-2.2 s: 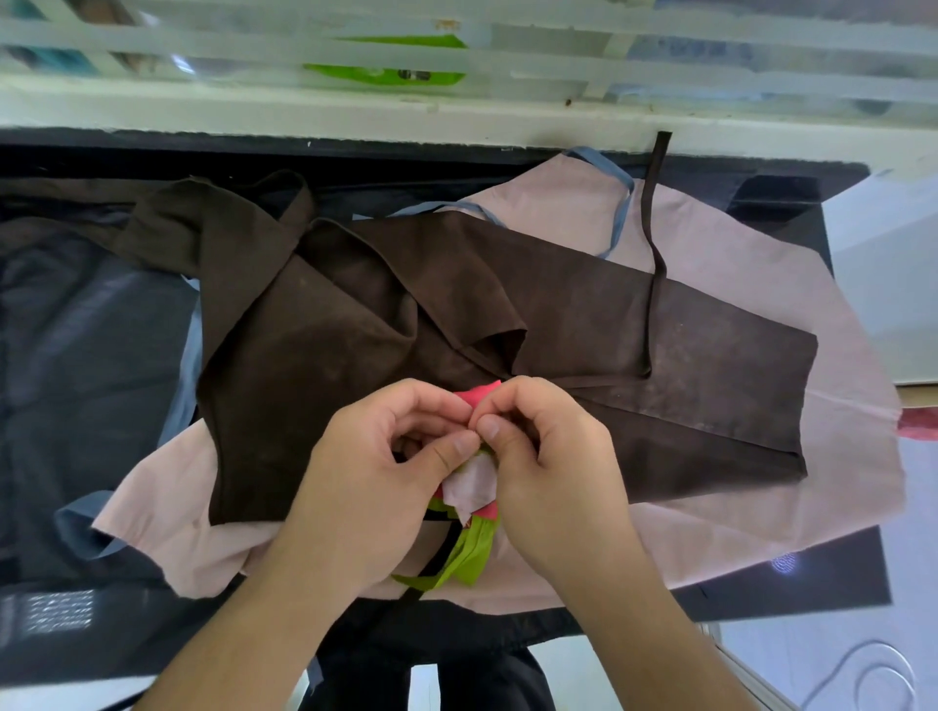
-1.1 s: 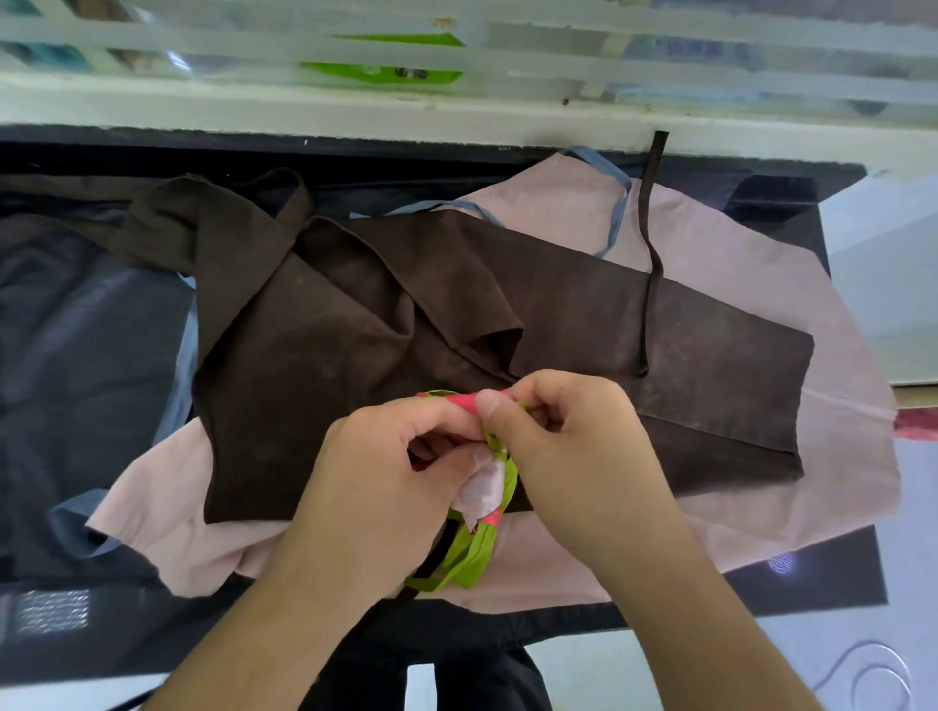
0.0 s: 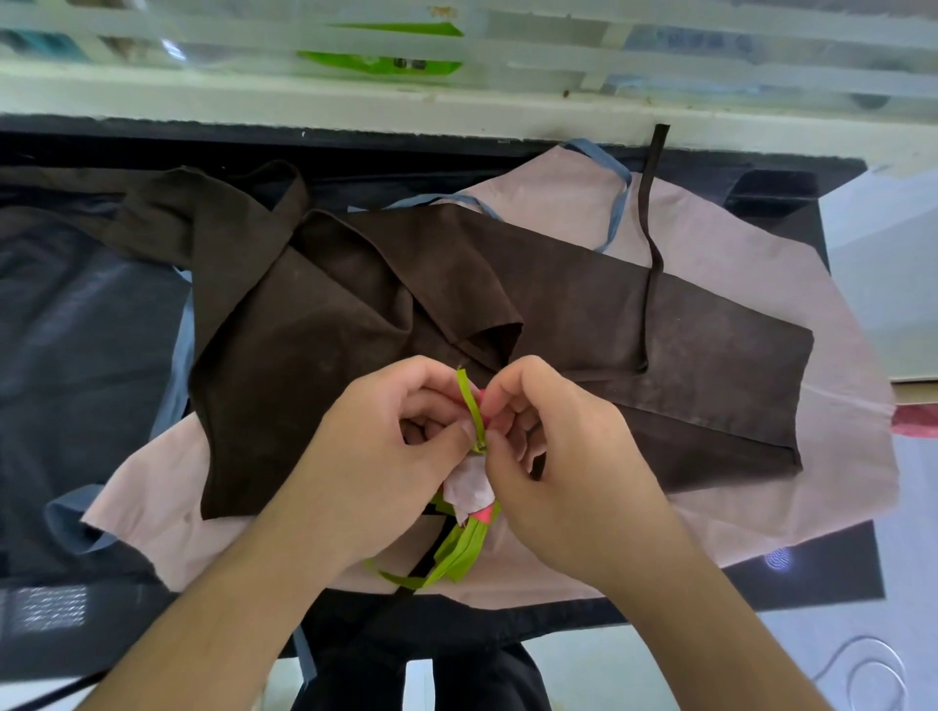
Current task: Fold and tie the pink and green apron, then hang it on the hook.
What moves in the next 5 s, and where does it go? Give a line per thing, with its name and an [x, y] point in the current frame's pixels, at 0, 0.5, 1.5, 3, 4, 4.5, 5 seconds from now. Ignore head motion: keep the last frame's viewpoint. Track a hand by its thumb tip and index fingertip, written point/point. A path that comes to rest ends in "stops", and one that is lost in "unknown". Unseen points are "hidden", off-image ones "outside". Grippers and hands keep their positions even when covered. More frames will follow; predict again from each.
left hand: [468, 426]/[479, 403] [467, 423]/[474, 409] [494, 450]/[475, 406] [488, 475]/[473, 463] [482, 453]/[465, 463] [477, 452]/[469, 459] [467, 455]/[467, 454]
right hand: [491, 436]/[484, 419] [497, 430]/[488, 416] [503, 441]/[479, 427] [504, 457]/[483, 466] [501, 462]/[487, 460] [508, 459]/[490, 465] [501, 445]/[479, 449]

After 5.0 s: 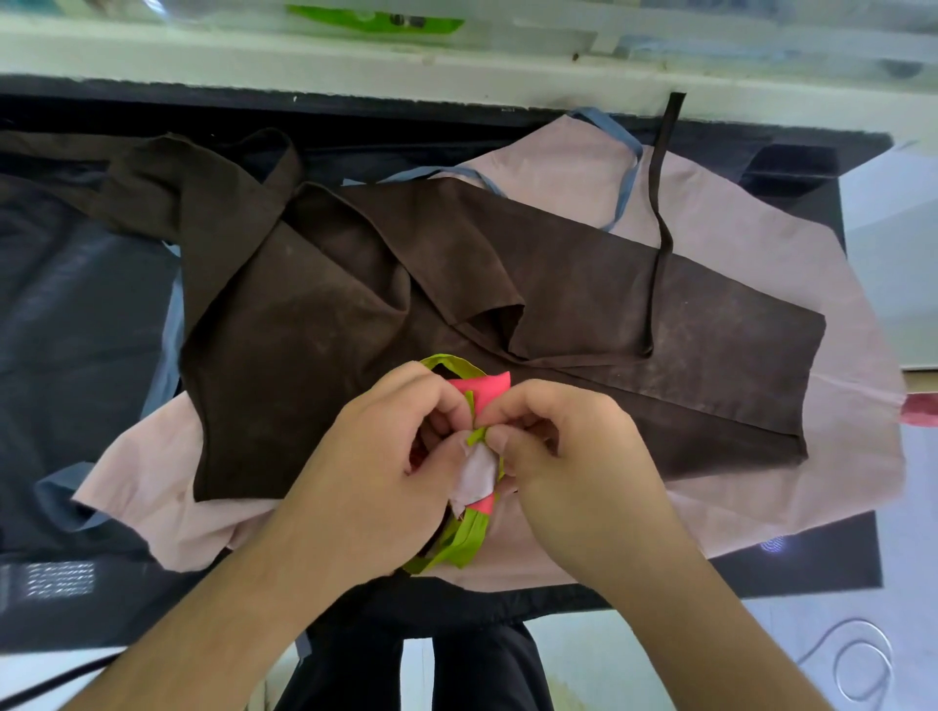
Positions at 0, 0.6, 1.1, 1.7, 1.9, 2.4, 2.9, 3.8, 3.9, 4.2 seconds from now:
pink and green apron: [473, 457] [470, 457] [477, 463] [473, 462] [479, 464] [482, 475] [485, 472] [494, 478] [493, 482] [495, 488]
left hand: [464, 439]/[463, 439] [469, 454]/[465, 441] [480, 452]/[462, 449] [477, 444]/[464, 439] [476, 452]/[467, 448] [480, 449]/[478, 444] [486, 437]/[484, 434] [485, 442]/[484, 437] [490, 445]/[489, 440] [497, 439]/[494, 443]
right hand: [499, 429]/[476, 434] [484, 447]/[473, 425] [506, 442]/[486, 445] [488, 444]/[473, 440] [504, 449]/[488, 453] [508, 431]/[502, 452] [503, 408]/[491, 442] [512, 437]/[495, 451] [514, 441]/[493, 454] [516, 453]/[493, 466]

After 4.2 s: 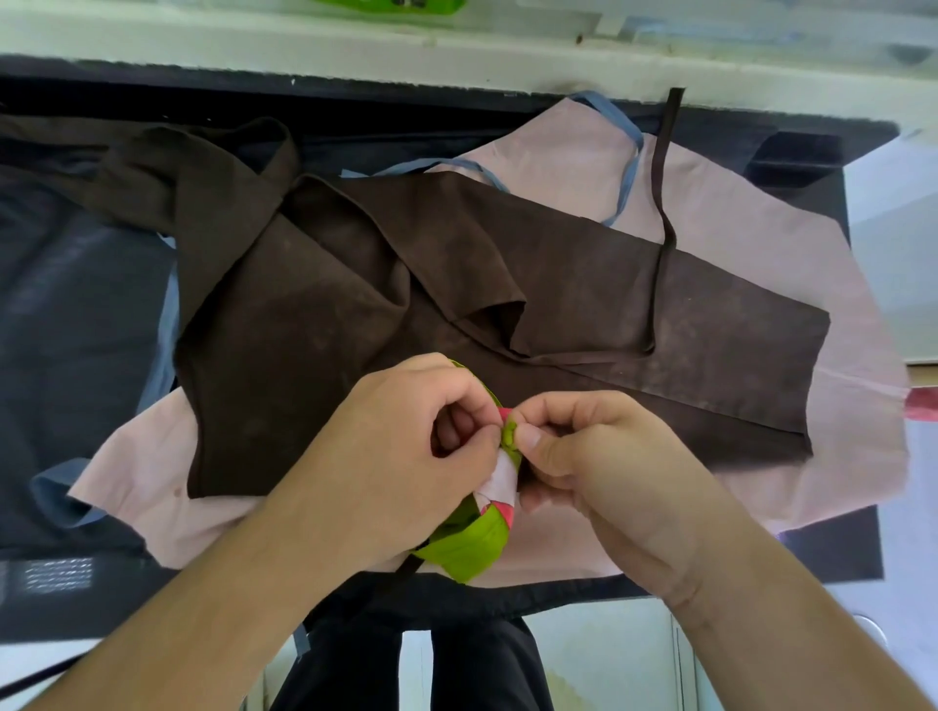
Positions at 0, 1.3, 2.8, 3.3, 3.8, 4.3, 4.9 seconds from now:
pink and green apron: [497, 476] [478, 446] [481, 456] [605, 450] hidden hidden hidden
left hand: [498, 427]/[496, 430] [482, 454]/[469, 454] [416, 420]/[393, 380] [285, 307]/[310, 332] unknown
right hand: [517, 442]/[494, 454] [493, 458]/[499, 461] [507, 449]/[509, 461] [563, 512]/[595, 417] unknown

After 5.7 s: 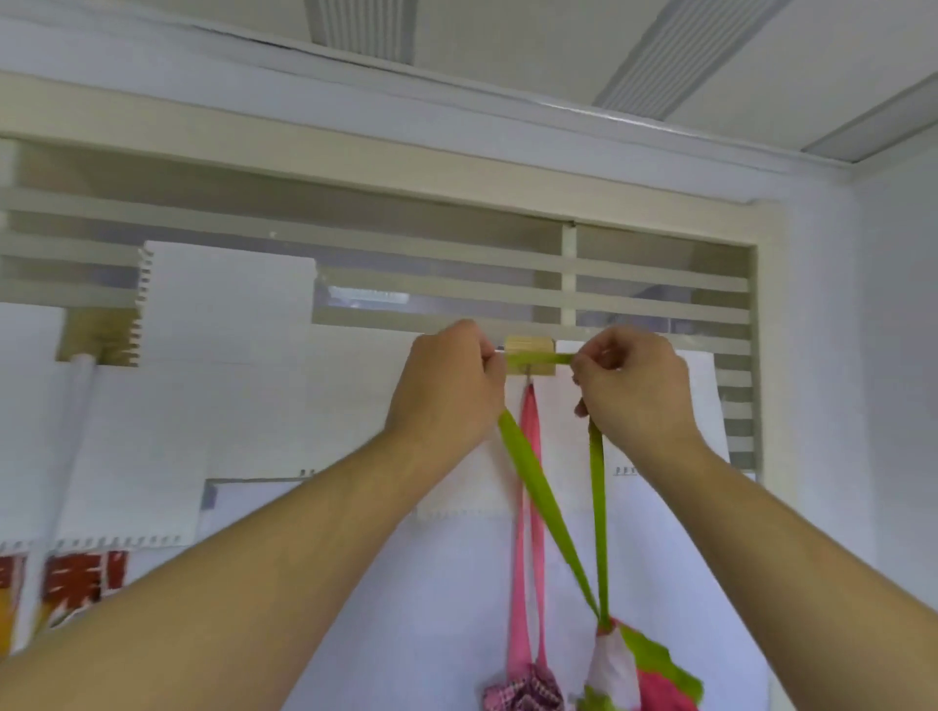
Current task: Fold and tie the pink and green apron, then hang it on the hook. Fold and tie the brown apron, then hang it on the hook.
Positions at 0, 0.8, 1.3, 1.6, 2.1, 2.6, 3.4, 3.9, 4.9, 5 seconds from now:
pink and green apron: [630, 674] outside stops
left hand: [496, 352]/[497, 369] outside unknown
right hand: [586, 357]/[576, 362] outside outside outside outside outside outside outside unknown

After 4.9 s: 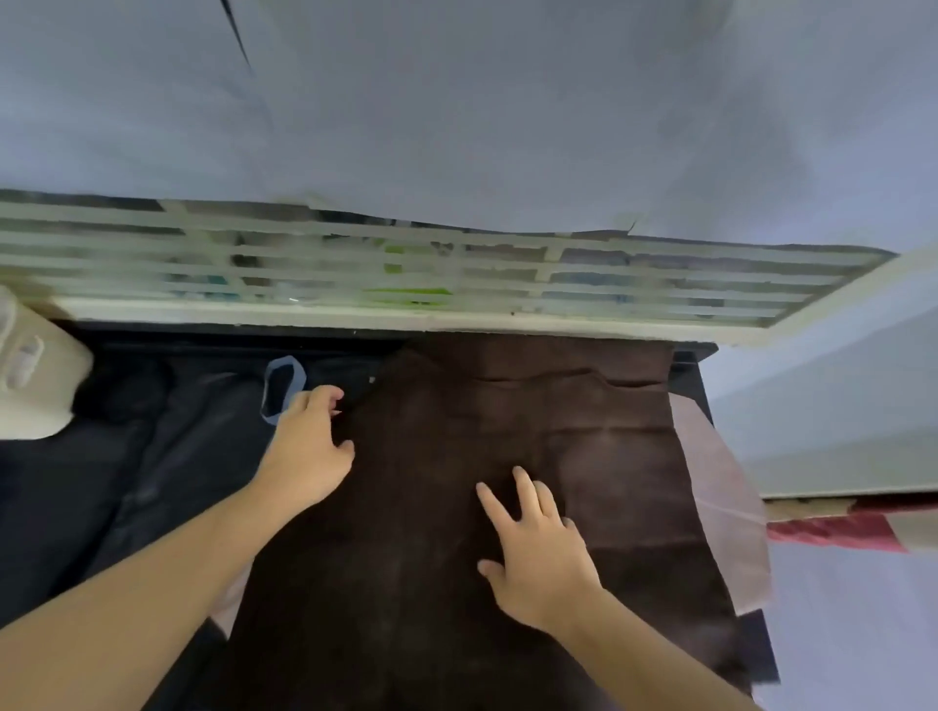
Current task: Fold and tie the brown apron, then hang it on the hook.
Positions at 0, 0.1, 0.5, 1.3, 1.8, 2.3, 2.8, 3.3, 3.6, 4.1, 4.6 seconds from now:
brown apron: [484, 520] [467, 522] [460, 529] [444, 544] [463, 549] [492, 604] [526, 663] [530, 617] [523, 517] [478, 481] [490, 528]
left hand: [353, 447]/[343, 393] [334, 469]/[328, 414] [319, 486]/[330, 475] [226, 488]/[215, 450] [489, 697]/[496, 621] outside/[516, 630] outside [289, 674]/outside [343, 428]/[354, 411] [376, 559]/[330, 522] [305, 620]/[316, 632]
right hand: [479, 556]/[482, 475] [478, 562]/[480, 478] [481, 560]/[481, 476] [517, 562]/[522, 491] [694, 692]/[724, 664] outside outside/[800, 675] [876, 662]/[825, 620] [826, 465]/[790, 438] [673, 578]/[703, 572] [736, 621]/[736, 616]

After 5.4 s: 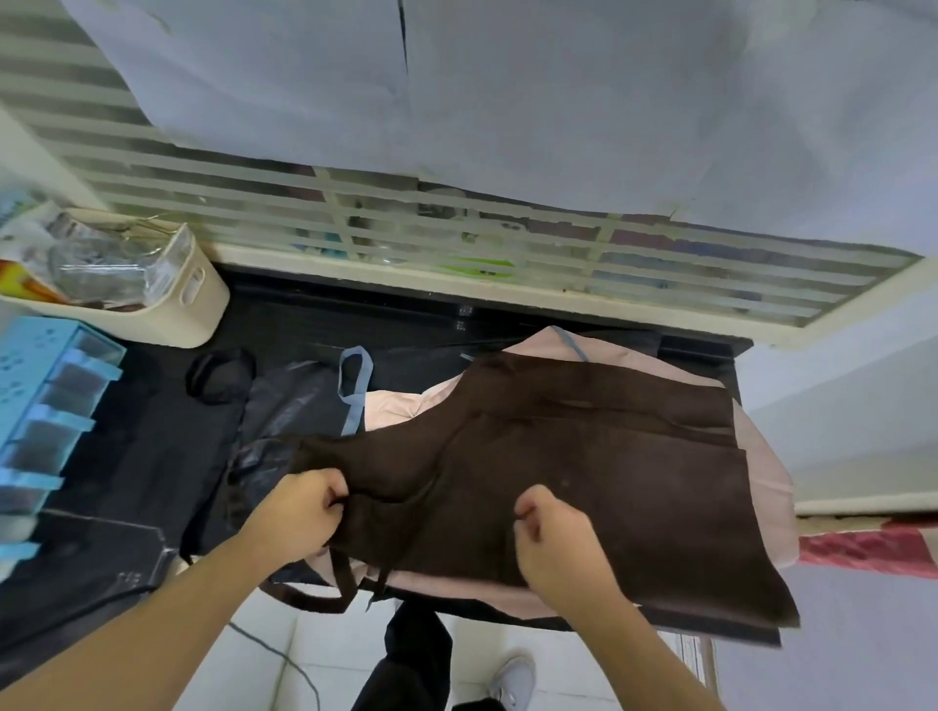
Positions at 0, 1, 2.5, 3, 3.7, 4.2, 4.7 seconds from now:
brown apron: [535, 484] [515, 473] [536, 494] [538, 462] [533, 440] [528, 452] [532, 452]
left hand: [331, 503]/[340, 510] [230, 478]/[238, 489] [473, 431]/[477, 414] [474, 340]/[474, 342] [476, 363]/[480, 367] [428, 269]/[448, 275] [398, 338]/[358, 318]
right hand: [528, 521]/[520, 510] [372, 453]/[361, 443] [622, 451]/[632, 432] [662, 391]/[666, 375] [502, 260]/[480, 236] [499, 414]/[492, 376] [511, 409]/[508, 363]

